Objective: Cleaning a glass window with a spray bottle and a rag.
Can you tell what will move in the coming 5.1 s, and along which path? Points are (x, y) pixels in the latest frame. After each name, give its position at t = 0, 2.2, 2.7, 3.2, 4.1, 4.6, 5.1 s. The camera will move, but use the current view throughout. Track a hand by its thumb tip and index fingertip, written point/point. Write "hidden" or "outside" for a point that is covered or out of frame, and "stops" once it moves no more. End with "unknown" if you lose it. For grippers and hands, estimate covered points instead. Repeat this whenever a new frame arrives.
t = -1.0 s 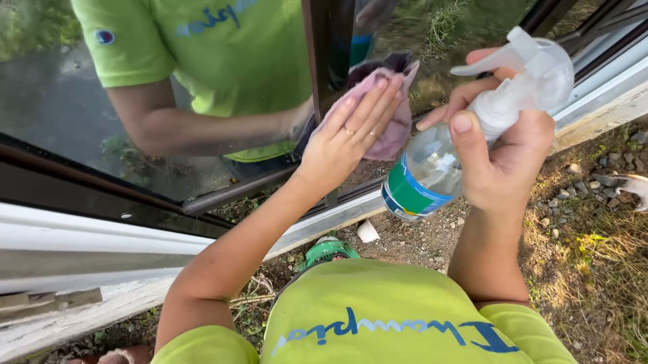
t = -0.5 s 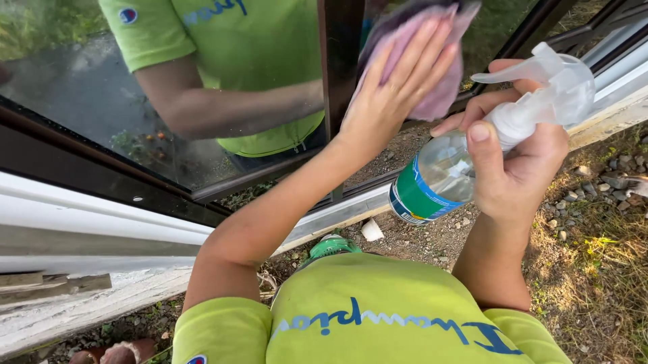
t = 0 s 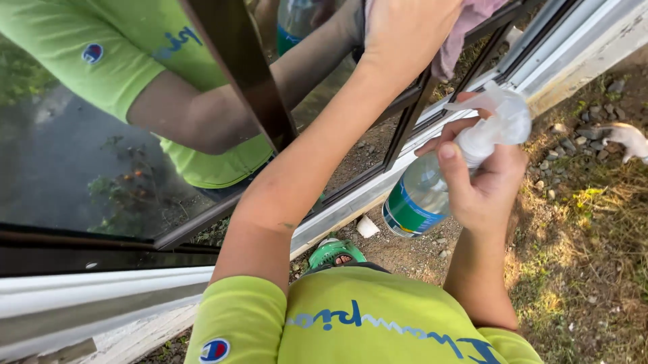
pink cleaning rag: (464, 22) hidden (422, 98) (490, 46) (361, 121) (313, 94) (270, 47)
clear spray bottle with green label: (446, 170) (477, 194) (472, 191) (474, 195) (441, 190) (409, 180) (393, 180)
right hand: (443, 142)/(456, 111) (485, 163)/(511, 136) (477, 167)/(500, 143) (489, 166)/(511, 140) (447, 162)/(464, 130) (419, 159)/(445, 99) (394, 156)/(410, 102)

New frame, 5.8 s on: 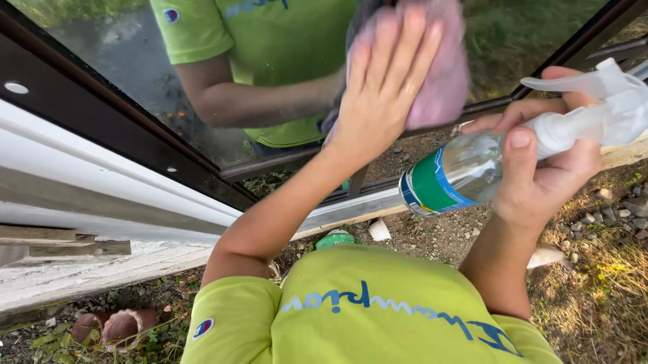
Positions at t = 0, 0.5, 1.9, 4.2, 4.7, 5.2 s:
pink cleaning rag: (425, 69) (475, 60) (477, 133) hidden (391, 63) (334, 151)
clear spray bottle with green label: (501, 157) (525, 175) (512, 208) (443, 161) (429, 153) (433, 151)
left hand: (402, 83)/(425, 41) (445, 67)/(468, 12) (466, 131)/(485, 102) unknown
right hand: (519, 130)/(547, 85) (546, 150)/(582, 106) (530, 187)/(575, 165) (448, 144)/(470, 81) (433, 133)/(459, 66) (440, 132)/(470, 63)

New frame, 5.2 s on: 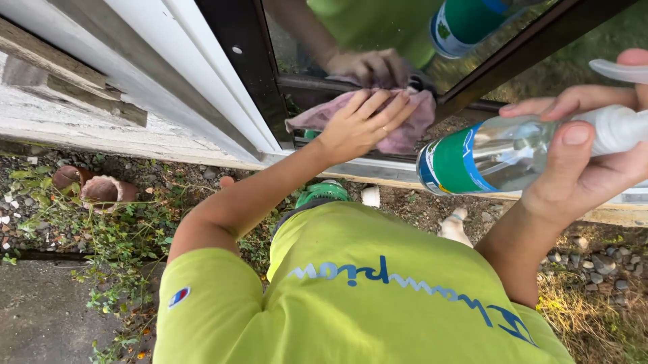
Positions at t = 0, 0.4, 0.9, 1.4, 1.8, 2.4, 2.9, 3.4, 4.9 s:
pink cleaning rag: (390, 119) (410, 115) (284, 98) (279, 105) (207, 81) (250, 97) (250, 109) (220, 69) (194, 110)
clear spray bottle with green label: (537, 150) (513, 141) (428, 131) (323, 136) (297, 144) (279, 134) (259, 138) (221, 144) (203, 118)
left hand: (386, 127)/(413, 99) (394, 126)/(411, 100) (277, 100)/(261, 71) (269, 114)/(260, 90) (229, 79)/(178, 56) (254, 100)/(222, 81) (260, 104)/(223, 89) (239, 61)/(197, 25) (211, 102)/(153, 87)
right hand: (573, 131)/(620, 73) (541, 121)/(588, 67) (432, 112)/(465, 50) (300, 129)/(297, 84) (271, 136)/(268, 105) (256, 125)/(264, 95) (239, 129)/(245, 100) (196, 136)/(206, 94) (160, 87)/(171, 48)

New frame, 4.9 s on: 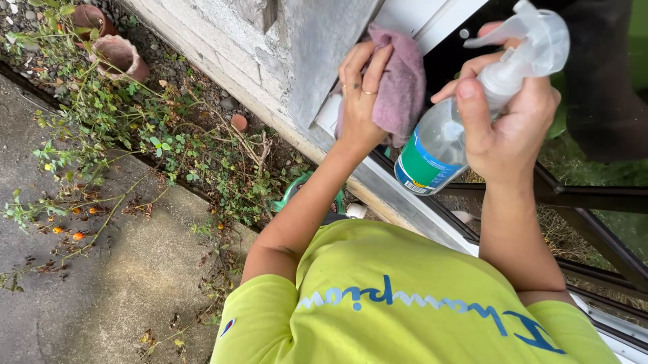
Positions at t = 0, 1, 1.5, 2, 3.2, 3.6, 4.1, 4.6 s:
pink cleaning rag: (395, 86) (438, 53) (434, 53) (448, 44) hidden (386, 110) (439, 89) (340, 117)
clear spray bottle with green label: (466, 121) (480, 137) (483, 138) (488, 139) (522, 149) (523, 158) (498, 150) (451, 142)
left hand: (407, 86)/(386, 45) (427, 46)/outside (425, 44)/outside (428, 36)/outside unknown
right hand: (465, 74)/(486, 42) (478, 106)/(505, 62) (484, 106)/(510, 62) (493, 107)/(518, 66) (542, 130)/(580, 86) (538, 137)/(568, 88) (506, 133)/(536, 82) (446, 122)/(471, 76)

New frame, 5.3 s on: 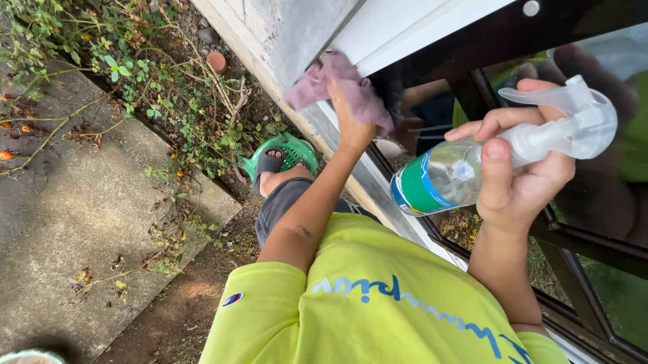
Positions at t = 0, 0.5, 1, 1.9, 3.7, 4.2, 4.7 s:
pink cleaning rag: (339, 89) (341, 65) (324, 66) (338, 114) (418, 19) (484, 51) (526, 76)
clear spray bottle with green label: (486, 162) (458, 149) (432, 146) (441, 146) (562, 194) (587, 221) (621, 260)
left hand: (369, 95)/(352, 73) (410, 71)/(370, 26) (379, 75)/(355, 45) (380, 96)/(352, 76) (531, 63)/(530, 51) (523, 119)/(544, 96) (529, 144)/(578, 123)
right hand: (491, 145)/(522, 90) (463, 132)/(495, 79) (433, 129)/(458, 82) (443, 127)/(467, 90) (579, 180)/(598, 144) (606, 214)/(636, 184) (643, 255)/outside

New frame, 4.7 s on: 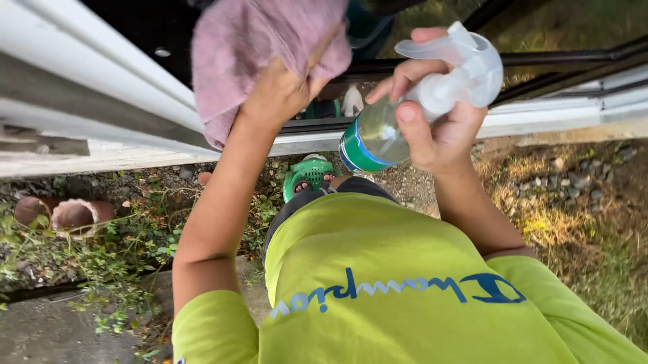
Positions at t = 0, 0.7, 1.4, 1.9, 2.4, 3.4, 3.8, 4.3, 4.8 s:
pink cleaning rag: (258, 51) (320, 44) (372, 79) (252, 91) (313, 41) (258, 56) (258, 108) (266, 106) (259, 139)
clear spray bottle with green label: (410, 116) (451, 114) (491, 112) (461, 109) (452, 108) (389, 105) (371, 107) (331, 119) (303, 142)
left hand: (334, 67)/(329, 24) (394, 63)/(405, 43) (412, 93)/(447, 57) (303, 93)/(298, 72) (369, 71)/(366, 43) (297, 58)/(273, 34) (285, 110)/(271, 89) (293, 113)/(301, 94) (273, 145)/(251, 129)
right hand: (404, 104)/(422, 47) (464, 101)/(484, 45) (503, 99)/(527, 45) (470, 92)/(487, 37) (457, 93)/(471, 34) (388, 93)/(400, 21) (368, 93)/(381, 27) (318, 106)/(325, 49) (287, 132)/(278, 103)

